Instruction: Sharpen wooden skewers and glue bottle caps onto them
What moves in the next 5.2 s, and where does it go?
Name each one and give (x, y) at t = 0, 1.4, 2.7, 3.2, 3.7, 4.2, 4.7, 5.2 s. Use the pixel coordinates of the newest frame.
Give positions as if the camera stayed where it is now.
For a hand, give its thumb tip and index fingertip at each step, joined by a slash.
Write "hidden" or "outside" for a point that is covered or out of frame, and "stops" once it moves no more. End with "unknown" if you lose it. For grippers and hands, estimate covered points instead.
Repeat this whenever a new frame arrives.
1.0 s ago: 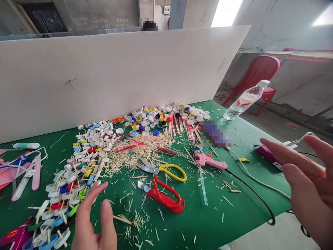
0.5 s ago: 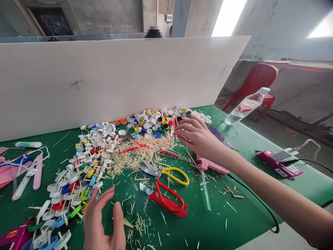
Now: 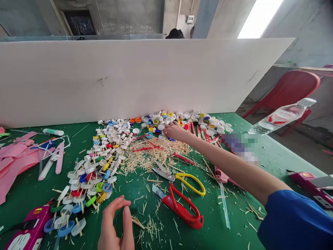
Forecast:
white bottle cap: (166, 130) outside (164, 241) (163, 238) (162, 236) (162, 236) (163, 239) (161, 234)
left hand: (125, 201)/(124, 201) outside/(121, 242) (152, 240)/(156, 229) (155, 235)/(158, 229) (155, 234)/(157, 227) (155, 236)/(159, 228) (151, 237)/(156, 229) (149, 237)/(156, 228)
right hand: (167, 133)/(165, 134) (189, 221)/(183, 216) (181, 240)/(177, 238) (170, 233)/(171, 232) (169, 236)/(171, 242) (166, 231)/(166, 229) (166, 233)/(163, 221) (165, 239)/(159, 225)

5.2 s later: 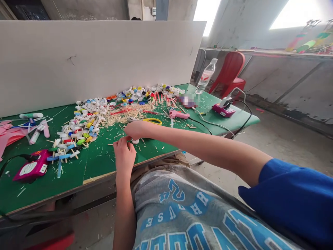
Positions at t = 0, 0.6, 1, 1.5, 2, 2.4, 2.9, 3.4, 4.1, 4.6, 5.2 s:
white bottle cap: (135, 141) hidden hidden hidden (133, 136) (133, 131) stops
wooden skewer: hidden hidden hidden hidden hidden hidden (161, 100) (161, 102) (149, 109) (142, 114) (128, 112)
left hand: (128, 143)/(133, 140) (137, 142)/(136, 140) (140, 142)/(139, 141) (139, 141)/(139, 139) (133, 138)/(130, 133) (128, 139)/(129, 137) (129, 139)/(131, 138) (129, 139)/(130, 137) (128, 140)/(127, 136) (138, 123)/(138, 118) (120, 100)/(122, 106)
right hand: (136, 138)/(134, 138) (138, 138)/(139, 140) (142, 138)/(145, 141) (148, 96)/(151, 96) (157, 110)/(158, 105) (155, 110)/(156, 107) (156, 116)/(158, 112) (160, 91)/(161, 94) (149, 103)/(147, 99) (144, 107)/(147, 105) (141, 121)/(141, 121)

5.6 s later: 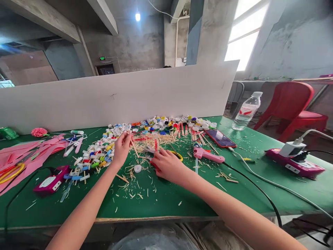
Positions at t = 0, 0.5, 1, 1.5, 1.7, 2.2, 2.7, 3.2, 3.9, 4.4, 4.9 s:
red-handled scissors: (155, 165) (155, 165) (159, 161) (158, 157) (153, 162) (160, 160) stops
left hand: (131, 133)/(133, 139) (131, 136)/(131, 142) (130, 135)/(130, 142) (137, 140)/(137, 145) (137, 140)/(138, 145) (138, 140)/(139, 146) (136, 140)/(138, 145) (136, 140)/(138, 145) (136, 139)/(138, 145) (135, 138)/(139, 143) (135, 139)/(139, 142)
right hand: (158, 168)/(155, 164) (158, 161)/(159, 160) (157, 164)/(162, 158) (159, 157)/(160, 156) (153, 162)/(149, 158) (154, 161)/(142, 152) (151, 161)/(141, 154) (152, 164)/(142, 158) (150, 163)/(140, 155) stops

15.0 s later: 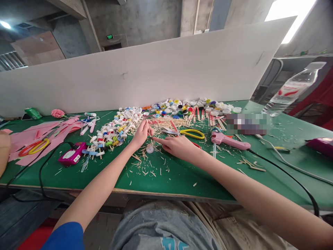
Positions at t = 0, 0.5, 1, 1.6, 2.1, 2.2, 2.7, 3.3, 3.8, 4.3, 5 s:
left hand: (148, 121)/(152, 125) (149, 120)/(151, 127) (149, 120)/(152, 126) (149, 121)/(152, 127) (150, 121)/(154, 126) (150, 121)/(154, 126) (148, 121)/(153, 126) (150, 122)/(153, 131) (142, 117)/(147, 128) (143, 118)/(146, 129) (147, 119)/(150, 131)
right hand: (164, 145)/(154, 137) (163, 147)/(153, 141) (163, 145)/(152, 137) (165, 145)/(153, 139) (166, 148)/(153, 141) (166, 147)/(154, 139) (164, 148)/(152, 141) (165, 148)/(153, 143) (164, 148)/(153, 143) (167, 148)/(154, 143) (165, 144)/(153, 139)

